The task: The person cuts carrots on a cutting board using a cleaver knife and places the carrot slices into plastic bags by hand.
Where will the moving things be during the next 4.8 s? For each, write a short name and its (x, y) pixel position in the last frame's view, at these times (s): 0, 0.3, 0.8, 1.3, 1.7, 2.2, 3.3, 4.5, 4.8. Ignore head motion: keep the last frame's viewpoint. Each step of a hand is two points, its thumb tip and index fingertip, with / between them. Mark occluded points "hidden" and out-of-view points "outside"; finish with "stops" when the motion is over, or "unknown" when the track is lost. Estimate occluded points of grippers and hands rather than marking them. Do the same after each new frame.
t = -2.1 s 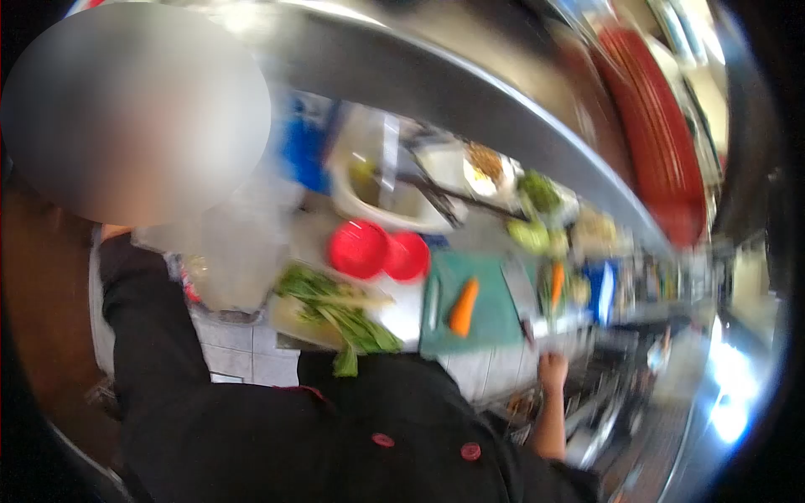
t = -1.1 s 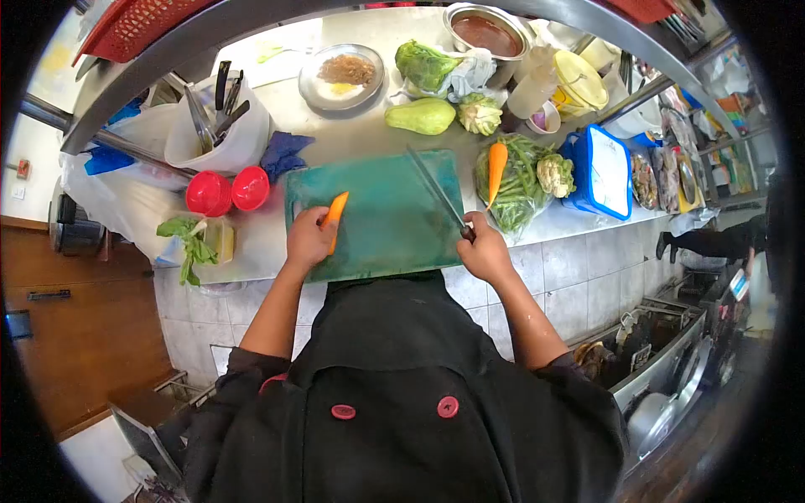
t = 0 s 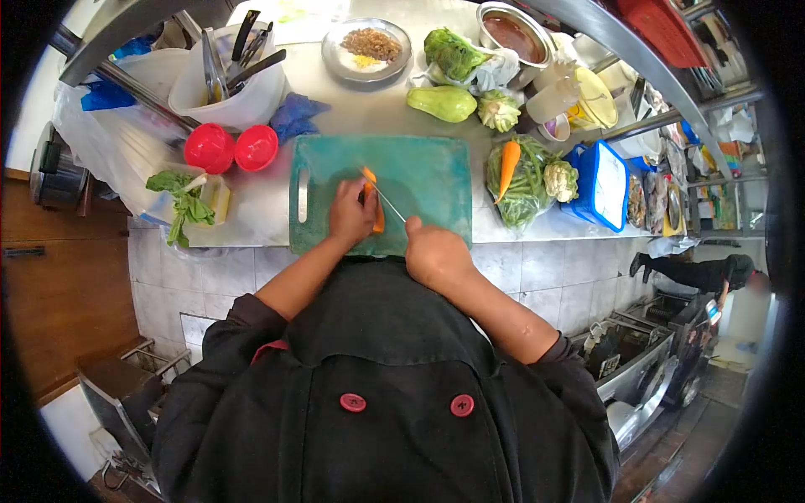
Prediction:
cleaver with wooden handle: (387, 204) (388, 203) (380, 173) (386, 192) (380, 186) (389, 196) (397, 205) (375, 184) (396, 205)
peeled carrot: (375, 204) (374, 203) (375, 209) (379, 212) (379, 217) (380, 218) (382, 222) stops
left hand: (372, 189)/(365, 181) (373, 190)/(364, 179) (373, 191)/(367, 180) (373, 190)/(369, 182) (375, 192)/(369, 184) (376, 199)/(371, 191) (377, 200)/(373, 193) (379, 202)/(375, 199) (378, 202)/(374, 200)
right hand: (417, 239)/(419, 230) (414, 235)/(415, 228) (407, 207)/(409, 199) (420, 225)/(419, 214) (409, 216)/(411, 210) (426, 222)/(425, 214) (434, 232)/(431, 222) (411, 214)/(410, 207) (435, 230)/(433, 222)

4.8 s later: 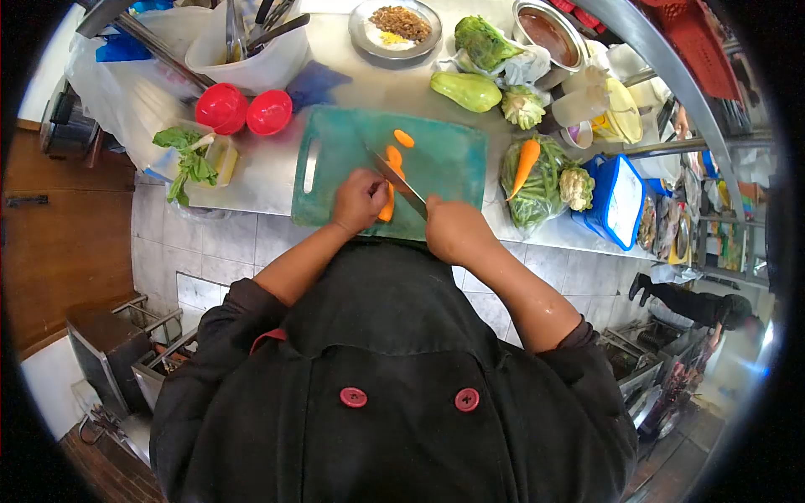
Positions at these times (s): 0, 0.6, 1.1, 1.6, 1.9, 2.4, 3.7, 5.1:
cleaver with wooden handle: (402, 187) (388, 164) (453, 166) (449, 152) stops
peeled carrot: (386, 205) (388, 207) (329, 150) (337, 117) stops
oval carrot slices: (396, 152) (396, 152) (432, 170) (437, 178) (439, 181) (425, 165) hidden (422, 166)
clear plastic bag: hidden hidden hidden hidden hidden hidden (690, 146) (484, 148)
left hand: (384, 181)/(381, 179) (387, 187)/(382, 181) (395, 168)/(391, 131) (419, 178)/(417, 162) (414, 184)/(406, 167) (412, 184)/(399, 167) (410, 193)/(403, 187) (443, 146)/(442, 155)
right hand: (439, 218)/(438, 210) (416, 204)/(417, 198) (461, 215)/(461, 189) (603, 147)/(604, 138) (651, 77)/(651, 77) (647, 52)/(648, 57) (696, 168)/(697, 152) (489, 146)/(486, 148)

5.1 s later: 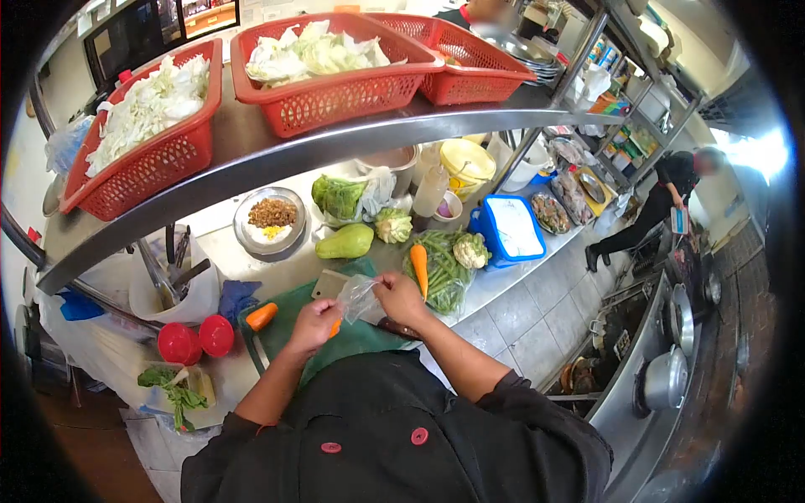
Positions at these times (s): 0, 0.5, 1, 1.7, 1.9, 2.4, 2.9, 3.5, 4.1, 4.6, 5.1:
cleaver with wooden handle: (342, 292) (342, 292) (342, 292) (342, 292) (342, 292) (357, 299) (342, 324) (363, 320) (351, 324) (335, 315) (345, 325)
peeled carrot: (262, 316) (262, 316) (262, 316) (262, 316) (262, 315) (264, 315) (301, 327) (328, 325) stops
oval carrot slices: (335, 328) (334, 351) (326, 315) (340, 321) (329, 301) (244, 264) stops
clear plastic bag: (360, 298) (380, 304) (322, 307) (327, 311) (313, 285) (250, 301) stops
left hand: (342, 304)/(346, 309) (342, 321)/(346, 319) (313, 297)/(321, 298) (322, 295)/(309, 263) (289, 265)/(286, 260) (256, 313)/(242, 298) (301, 335)/(291, 322) (323, 331)/(320, 320) stops
right hand: (372, 283)/(372, 284) (345, 289)/(355, 297) (324, 310)/(326, 310) (325, 268)/(322, 269) (355, 268)/(356, 265) (399, 329)/(399, 316) (379, 342)/(385, 336) (396, 338)/(393, 329) (387, 343)/(385, 334) (369, 339)/(368, 333) (382, 345)/(380, 336)

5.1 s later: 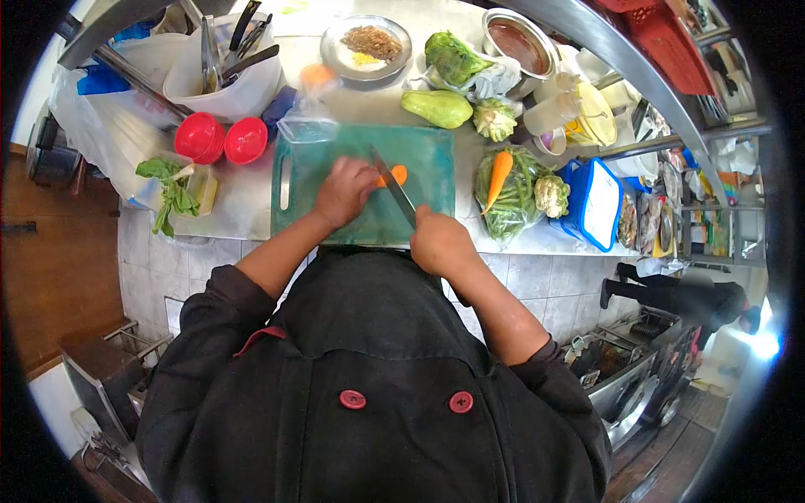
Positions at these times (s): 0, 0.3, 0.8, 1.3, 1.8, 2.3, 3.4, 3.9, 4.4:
cleaver with wooden handle: (395, 189) (383, 172) (392, 189) (390, 185) (381, 178) (384, 191) (436, 179) (435, 192) (435, 192)
peeled carrot: (379, 181) (373, 180) (375, 182) (373, 182) (367, 184) (367, 184) (339, 129) stops
round carrot slices: (399, 175) (399, 175) (399, 175) (399, 175) (399, 175) (399, 175) hidden (371, 158) (370, 157)
left hand: (369, 183)/(375, 172) (372, 183)/(377, 173) (370, 183)/(375, 173) (367, 184)/(373, 173) (368, 185)/(372, 173) (364, 187)/(370, 173) (397, 183)/(403, 172) (369, 147)/(376, 142) (376, 132)/(390, 141)
right hand: (425, 232)/(426, 221) (404, 214)/(405, 205) (419, 229)/(420, 221) (417, 223)/(417, 213) (404, 213)/(406, 206) (410, 228)/(410, 218) (437, 224)/(450, 203) (419, 220)/(421, 214) (425, 179)/(418, 180)

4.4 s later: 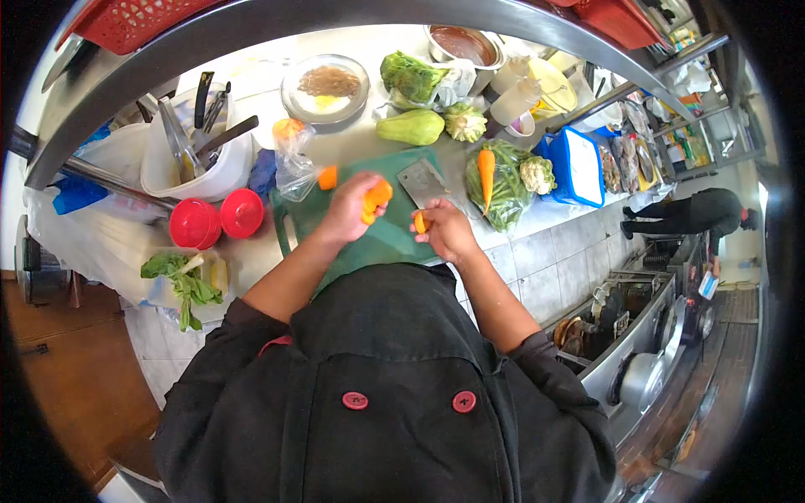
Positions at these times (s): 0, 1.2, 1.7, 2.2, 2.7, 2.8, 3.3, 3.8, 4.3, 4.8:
round carrot slices: (376, 199) (572, 206) (574, 198) (502, 184) (452, 185) (455, 187) (454, 208) (436, 181) (343, 137) (323, 140)
clear plastic bag: hidden hidden hidden (454, 163) (441, 210) (444, 216) (415, 194) (442, 192) (308, 145) (289, 168)
left hand: (369, 172)/(385, 177) (539, 18)/(525, 10) outside (411, 79)/(419, 89) (450, 189)/(423, 181) (453, 197)/(434, 193) (447, 193)/(447, 192) (425, 163)/(427, 165) (275, 104)/(278, 108) (233, 181)/(240, 183)
right hand: (426, 202)/(419, 204) (593, 201)/(581, 187) (593, 185)/(583, 179) (522, 160)/(505, 147) (446, 178)/(444, 181) (448, 178)/(447, 183) (458, 184)/(452, 187) (454, 159)/(447, 161) (599, 84)/(593, 80) (549, 32)/(550, 33)

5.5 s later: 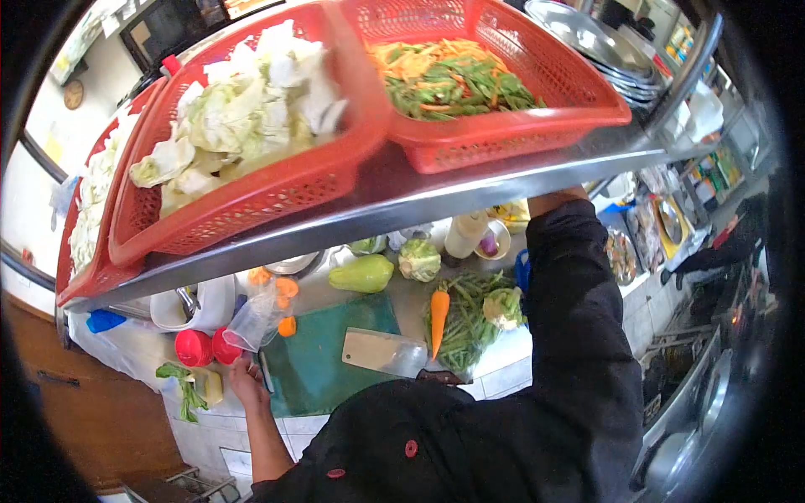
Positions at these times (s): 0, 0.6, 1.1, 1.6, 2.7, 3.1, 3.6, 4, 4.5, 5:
cleaver with wooden handle: (389, 353) (389, 353) (389, 353) (391, 349) (376, 343) (356, 344) (358, 352) (357, 360) (338, 368) (337, 373)
peeled carrot: (287, 326) (287, 326) (287, 326) (287, 326) (287, 326) (288, 323) (329, 348) stops
clear plastic bag: hidden (608, 188) (368, 364) (262, 320) (284, 344) (293, 353) stops
left hand: (241, 356)/(240, 356) (258, 341)/(253, 334) (343, 358)/(351, 353) (231, 311)/(230, 310) (273, 330)/(274, 321) (282, 350)/(277, 340) (324, 361)/(319, 346) (321, 354)/(319, 348) stops
right hand: (514, 79)/(517, 78) (620, 176)/(613, 172) (352, 397)/(348, 397) (425, 386)/(432, 371) (378, 396)/(383, 383) (364, 390)/(367, 377) (371, 390)/(374, 371) (371, 398)/(378, 383) (360, 405)/(360, 395) (354, 406)/(358, 401)

